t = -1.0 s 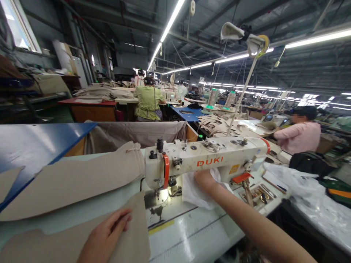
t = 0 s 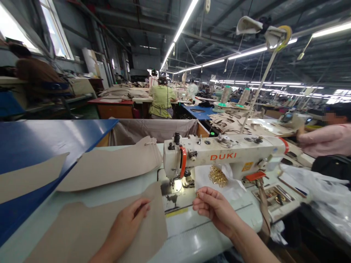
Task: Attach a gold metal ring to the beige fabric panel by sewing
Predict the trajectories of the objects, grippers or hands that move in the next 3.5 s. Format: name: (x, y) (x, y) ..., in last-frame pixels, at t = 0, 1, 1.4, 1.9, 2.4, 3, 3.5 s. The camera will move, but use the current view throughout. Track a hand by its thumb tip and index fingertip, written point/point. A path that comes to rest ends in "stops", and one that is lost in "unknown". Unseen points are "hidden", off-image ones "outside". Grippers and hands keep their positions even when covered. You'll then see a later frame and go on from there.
gold metal ring: (197, 195) (177, 209) (164, 215) (166, 215) (159, 222) (158, 225) (155, 228)
left hand: (148, 206)/(151, 204) (151, 213)/(155, 213) (158, 217)/(165, 214) (159, 222)/(164, 222) (156, 227)/(161, 229) (154, 229)/(158, 232) (152, 231)/(154, 227)
right hand: (198, 193)/(198, 195) (177, 210)/(178, 206) (169, 218)/(167, 212) (169, 213)/(167, 212) (163, 218)/(162, 216) (160, 219)/(159, 223) (153, 230)/(157, 227)

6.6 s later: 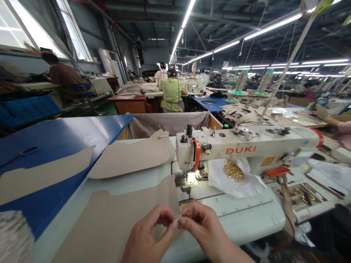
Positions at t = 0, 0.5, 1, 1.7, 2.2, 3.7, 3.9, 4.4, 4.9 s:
beige fabric panel: (123, 223) (123, 223) (123, 223) (123, 223) (123, 223) (125, 234) stops
small beige fabric strip: (179, 218) (178, 218) (180, 218) (181, 217) (182, 216) (178, 190) (181, 188) hidden hidden
left hand: (173, 223)/(173, 224) (176, 223)/(175, 229) (177, 223)/(178, 226) (176, 223)/(177, 227) (170, 206)/(172, 207) (176, 192)/(177, 198) stops
right hand: (179, 222)/(181, 222) (184, 222)/(184, 228) (183, 223)/(182, 231) (183, 221)/(181, 229) (185, 218)/(183, 225) (181, 192)/(179, 196) (185, 192)/(182, 195) (187, 214)/(182, 208) (180, 213)/(179, 213)

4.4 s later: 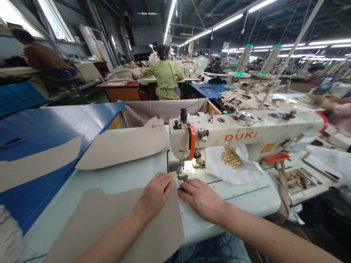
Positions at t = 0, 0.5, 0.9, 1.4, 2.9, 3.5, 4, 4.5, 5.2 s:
beige fabric panel: (120, 223) (121, 220) (121, 220) (123, 218) (124, 216) (142, 191) (142, 188) (142, 188) (139, 198)
left hand: (172, 181)/(174, 185) (173, 180)/(174, 186) (174, 180)/(175, 185) (174, 180)/(176, 185) (176, 181)/(179, 184) (184, 167)/(185, 170) (184, 166)/(184, 168) (183, 165)/(183, 168) (181, 171)/(184, 169)
right hand: (183, 201)/(178, 195) (175, 201)/(175, 200) (176, 201)/(175, 201) (176, 201)/(175, 201) (178, 194)/(178, 191) (185, 181)/(186, 180) (185, 178)/(184, 177) (185, 176)/(185, 177) (185, 181)/(183, 178)

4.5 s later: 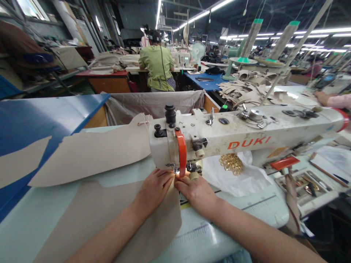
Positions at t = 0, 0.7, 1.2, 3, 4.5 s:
beige fabric panel: (114, 219) (112, 230) (109, 229) (121, 190) outside
left hand: (174, 176)/(175, 178) (172, 183)/(176, 179) (170, 186)/(177, 180) (164, 182)/(175, 176) (156, 207)/(161, 207)
right hand: (178, 188)/(177, 188) (177, 195)/(175, 191) (176, 195)/(174, 192) (174, 189)/(175, 187) (163, 238)/(160, 232)

